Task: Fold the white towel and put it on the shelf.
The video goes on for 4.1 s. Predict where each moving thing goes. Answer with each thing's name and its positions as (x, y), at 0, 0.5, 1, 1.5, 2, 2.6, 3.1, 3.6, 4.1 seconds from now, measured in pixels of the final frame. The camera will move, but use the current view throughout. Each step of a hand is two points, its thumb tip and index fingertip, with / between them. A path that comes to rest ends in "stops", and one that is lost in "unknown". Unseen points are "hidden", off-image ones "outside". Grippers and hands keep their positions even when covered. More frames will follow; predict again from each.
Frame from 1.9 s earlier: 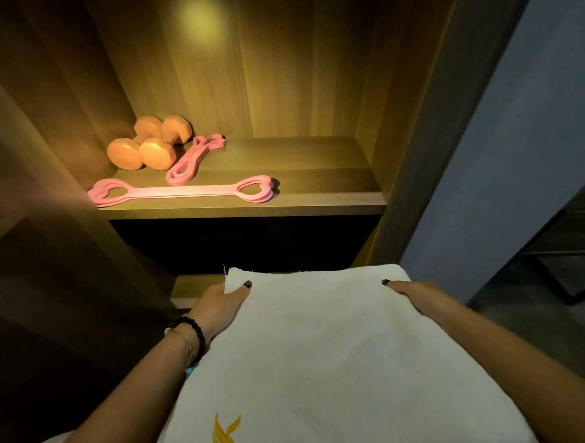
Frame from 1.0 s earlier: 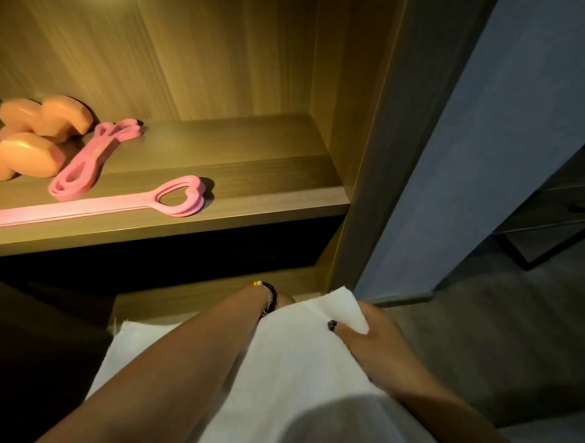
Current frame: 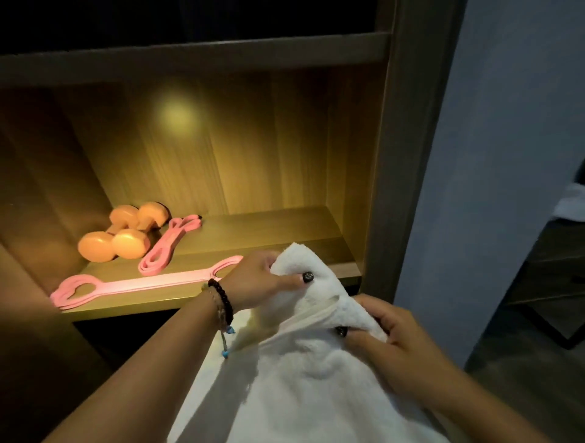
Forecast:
white towel with gold embroidery: (297, 365) (262, 286) (261, 265) (253, 305) (291, 366) (283, 306) (300, 348) outside outside
left hand: (307, 281)/(305, 279) (227, 137)/(223, 151) (179, 97)/(178, 119) (181, 70)/(221, 125) (236, 248)/(246, 221) (164, 245)/(155, 188) (95, 207)/(115, 169) (216, 420)/outside (187, 416)/outside
right hand: (341, 328)/(325, 315) (301, 206)/(276, 194) (294, 111)/(271, 72) (183, 107)/(187, 85) (260, 228)/(272, 225) (370, 253)/(389, 232) (399, 159)/(415, 147) (350, 397)/(336, 382) outside

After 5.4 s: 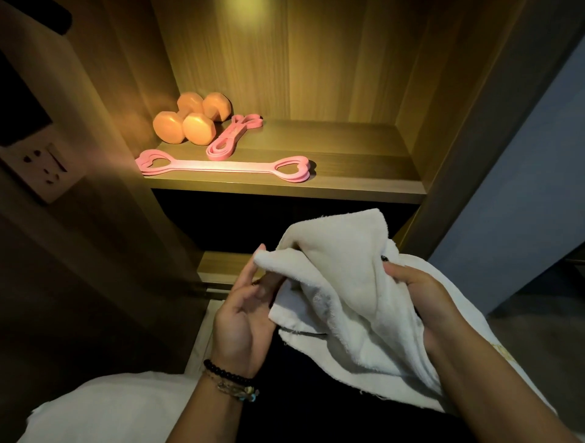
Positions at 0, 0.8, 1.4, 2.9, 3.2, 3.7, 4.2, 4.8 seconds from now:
white towel with gold embroidery: (356, 306) (356, 309) (354, 301) (344, 307) (330, 323) (360, 316) (355, 316) (354, 309)
left hand: (262, 283)/(268, 249) (300, 336)/(294, 306) (295, 292)/(301, 286) (231, 304)/(238, 289) (245, 315)/(260, 321) (283, 289)/(272, 290) (278, 293)/(277, 307) (264, 287)/(263, 296)
right hand: (373, 269)/(361, 266) (382, 260)/(374, 255) (353, 268)/(338, 254) (371, 223)/(361, 230) (322, 258)/(312, 252) (371, 305)/(367, 287) (444, 305)/(439, 277) (438, 324)/(434, 318)

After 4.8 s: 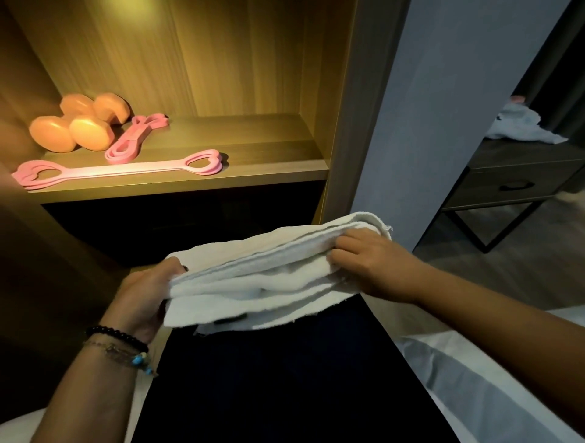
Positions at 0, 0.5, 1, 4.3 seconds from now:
white towel with gold embroidery: (270, 272) (263, 284) (267, 285) (268, 311)
left hand: (184, 273)/(181, 281) (183, 309)/(180, 316) (182, 286)/(197, 290) (172, 293)/(178, 301)
right hand: (339, 268)/(335, 264) (344, 261)/(336, 262) (314, 256)/(329, 236) (347, 276)/(342, 268)

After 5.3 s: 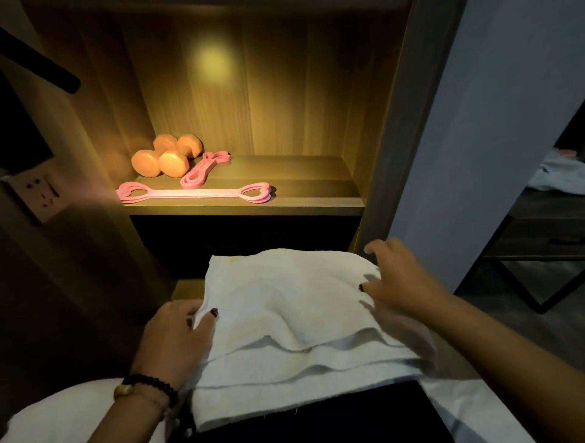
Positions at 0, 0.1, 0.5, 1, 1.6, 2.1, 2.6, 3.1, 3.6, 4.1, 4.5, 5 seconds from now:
white towel with gold embroidery: (297, 329) (290, 326) (308, 315) (307, 314) (297, 325) (306, 328) (311, 324) (302, 265) (309, 327) (309, 327) (309, 328) (304, 318)
left hand: (215, 307)/(214, 313) (209, 309)/(209, 304) (194, 333)/(191, 313) (212, 341)/(209, 348) (215, 350)/(226, 313) outside/(244, 370) (239, 319)/(230, 315) (234, 148)/(251, 118) (240, 334)/(250, 320) (263, 347)/(264, 345) (274, 349)/(272, 350) (290, 394)/(291, 366)
right hand: (354, 286)/(360, 252) (310, 287)/(308, 255) (224, 332)/(220, 324) (225, 391)/(228, 379) (306, 333)/(305, 324) (337, 387)/(327, 371) (393, 321)/(373, 317) (409, 147)/(395, 136) (410, 290)/(399, 290) (384, 323)/(381, 315) (374, 337)/(379, 338) (377, 359)/(380, 354)

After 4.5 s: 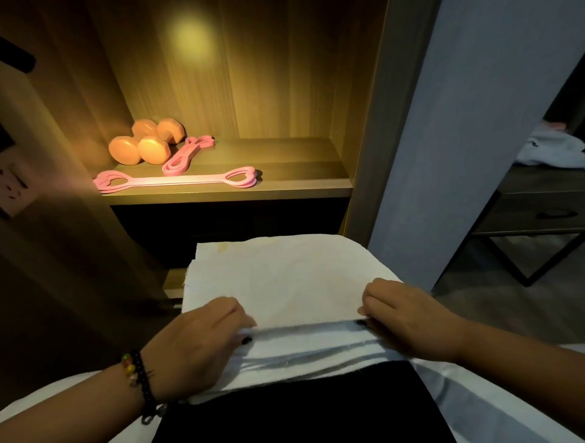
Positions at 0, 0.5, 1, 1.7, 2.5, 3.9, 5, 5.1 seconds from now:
white towel with gold embroidery: (292, 311) (288, 301) (292, 304) (296, 268) (274, 219) (287, 38) (290, 16) (293, 10)
left hand: (255, 334)/(255, 334) (274, 377)/(275, 349) (235, 319)/(259, 305) (230, 180)/(236, 164) (206, 109)/(205, 106) outside outside outside
right hand: (358, 317)/(364, 317) (362, 338)/(365, 332) (333, 341)/(321, 306) (311, 164)/(297, 165) (302, 97)/(301, 95) outside outside outside

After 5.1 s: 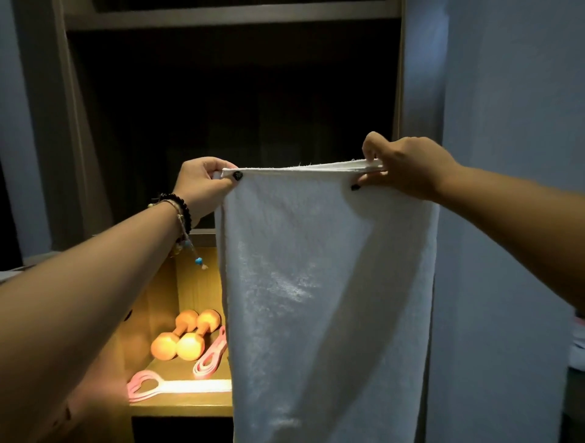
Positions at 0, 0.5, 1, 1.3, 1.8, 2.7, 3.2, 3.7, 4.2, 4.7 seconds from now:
white towel with gold embroidery: (327, 306) (341, 384) outside outside outside outside outside outside outside outside
left hand: (239, 176)/(238, 170) (158, 140)/(157, 123) (218, 358)/(216, 334) (250, 431)/(245, 427) outside outside (239, 352)/(240, 357) outside outside outside
right hand: (359, 179)/(374, 150) (432, 166)/(471, 121) (387, 377)/(418, 339) (343, 411)/(359, 394) outside outside (393, 378)/(402, 374) outside outside outside

